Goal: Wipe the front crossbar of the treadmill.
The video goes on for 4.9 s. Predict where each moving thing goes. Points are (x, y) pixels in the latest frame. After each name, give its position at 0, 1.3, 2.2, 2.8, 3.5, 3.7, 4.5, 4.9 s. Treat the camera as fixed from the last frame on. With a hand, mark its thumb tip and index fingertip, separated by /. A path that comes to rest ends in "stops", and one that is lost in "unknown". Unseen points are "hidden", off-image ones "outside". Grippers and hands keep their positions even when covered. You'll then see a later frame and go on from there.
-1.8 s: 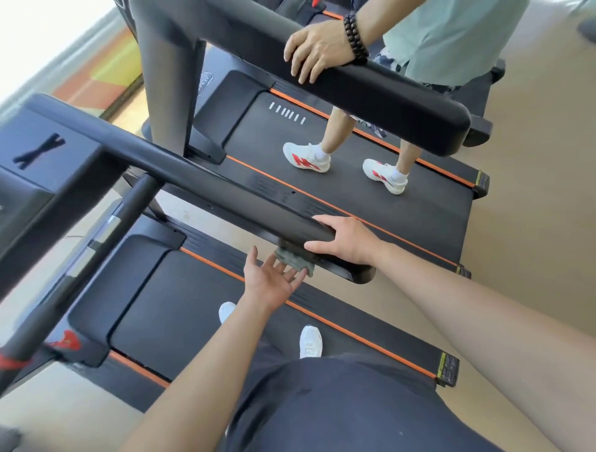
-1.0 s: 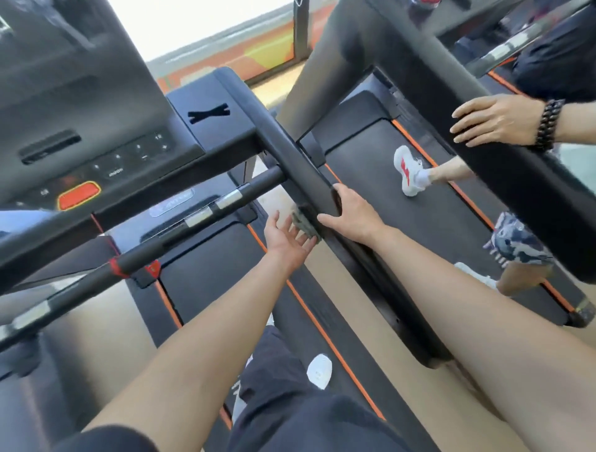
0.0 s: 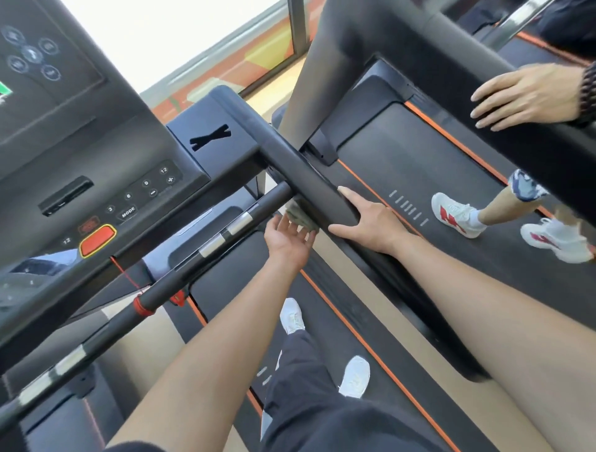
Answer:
gray-green cleaning cloth: (301, 215) (309, 210) (259, 226) (271, 191) (262, 203) (246, 219) (252, 214) (210, 255)
left hand: (282, 217)/(297, 210) (312, 210)/(313, 207) (256, 221)/(256, 216) (262, 173)/(265, 165) (253, 204)/(253, 204) (238, 222)/(237, 220) (248, 209)/(252, 208) (207, 250)/(207, 245)
right hand: (330, 227)/(340, 187) (330, 226)/(343, 187) (273, 228)/(265, 236) (284, 218)/(282, 203) (273, 212)/(272, 212) (254, 228)/(254, 229) (264, 218)/(265, 217) (222, 259)/(228, 254)

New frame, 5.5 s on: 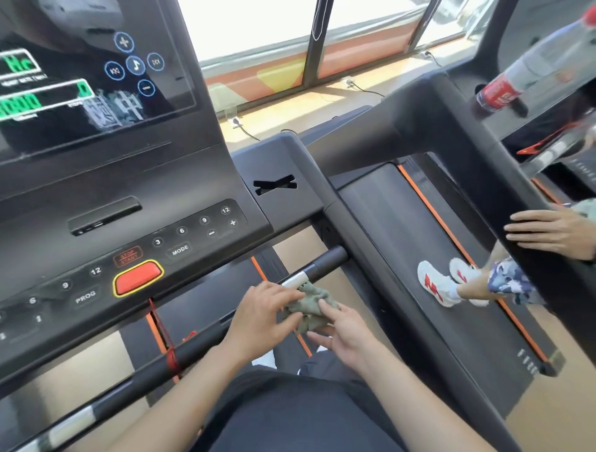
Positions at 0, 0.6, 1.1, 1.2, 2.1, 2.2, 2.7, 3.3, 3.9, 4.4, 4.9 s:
gray-green cleaning cloth: (310, 307) (317, 289) (264, 324) (275, 316) (266, 323) (286, 311) (307, 291) (303, 300) (224, 318) (304, 282) (277, 312)
left hand: (298, 313)/(303, 297) (218, 356)/(209, 331) (193, 363)/(190, 339) (191, 362)/(187, 341) (191, 367)/(178, 352) (191, 369)/(179, 353) (190, 364)/(180, 351) stops
right hand: (318, 302)/(310, 303) (326, 280)/(308, 283) (281, 307)/(257, 314) (293, 298)/(269, 303) (277, 309)/(263, 314) (298, 296)/(281, 301) (313, 285)/(300, 283) (314, 302)/(301, 300) (237, 345)/(226, 326) (313, 304)/(306, 290) (288, 301)/(275, 300)

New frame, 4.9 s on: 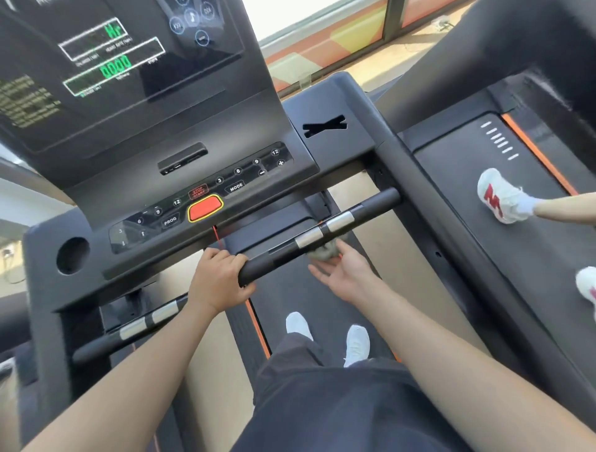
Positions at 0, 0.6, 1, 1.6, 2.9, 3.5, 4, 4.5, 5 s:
gray-green cleaning cloth: (323, 251) (323, 253) (277, 278) (253, 232) (274, 239) (295, 228) (281, 240) (215, 280) (159, 346)
left hand: (248, 285)/(239, 275) (247, 283)/(240, 273) (248, 286)/(240, 275) (211, 298)/(201, 268) (214, 299)/(207, 278) (213, 302)/(208, 282) (213, 303)/(208, 284) (198, 314)/(196, 285) (163, 351)/(157, 338)
right hand: (334, 241)/(323, 240) (334, 250)/(320, 251) (288, 271)/(274, 275) (262, 245)/(255, 238) (286, 257)/(281, 257) (305, 252)/(298, 249) (301, 265)/(284, 258) (225, 303)/(216, 297) (164, 353)/(164, 326)

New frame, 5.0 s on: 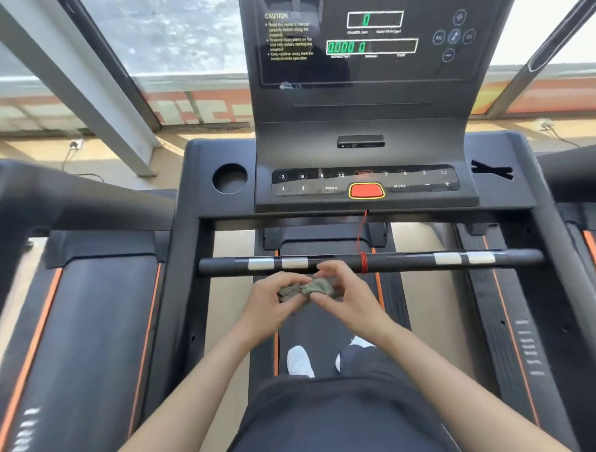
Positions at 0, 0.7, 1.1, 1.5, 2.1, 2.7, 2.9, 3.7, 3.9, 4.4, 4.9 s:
gray-green cleaning cloth: (307, 289) (243, 252) (347, 251) (322, 258) (345, 256) (335, 259) (316, 272) (336, 283) (307, 283) (310, 281) (273, 280)
left hand: (305, 295)/(311, 281) (245, 260)/(244, 254) (350, 268)/(348, 259) (318, 265)/(313, 262) (343, 263)/(336, 258) (326, 273)/(324, 272) (311, 284)/(310, 286) (328, 276)/(336, 273) (298, 279)/(306, 275) (304, 277)/(311, 275) (262, 283)/(276, 275)
right hand: (312, 297)/(317, 274) (358, 276)/(357, 256) (362, 281)/(358, 255) (361, 276)/(357, 253) (360, 276)/(357, 254) (360, 273)/(357, 252) (359, 273)/(356, 250) (357, 272)/(356, 252) (358, 271)/(353, 250) (354, 272)/(354, 253) (313, 292)/(313, 251)

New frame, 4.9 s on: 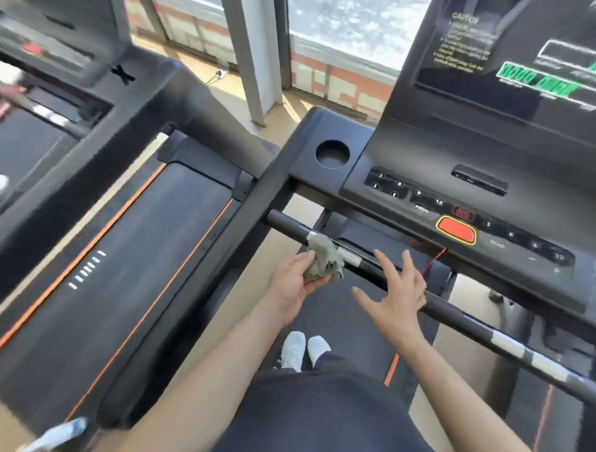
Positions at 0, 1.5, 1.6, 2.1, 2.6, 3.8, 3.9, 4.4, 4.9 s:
gray-green cleaning cloth: (324, 258) (123, 409) (106, 448) outside outside outside outside outside outside
left hand: (313, 255)/(328, 256) (99, 451)/outside outside outside outside outside outside outside outside
right hand: (352, 289)/(372, 255) (159, 361)/(148, 372) (143, 393)/(131, 407) outside outside outside outside outside outside

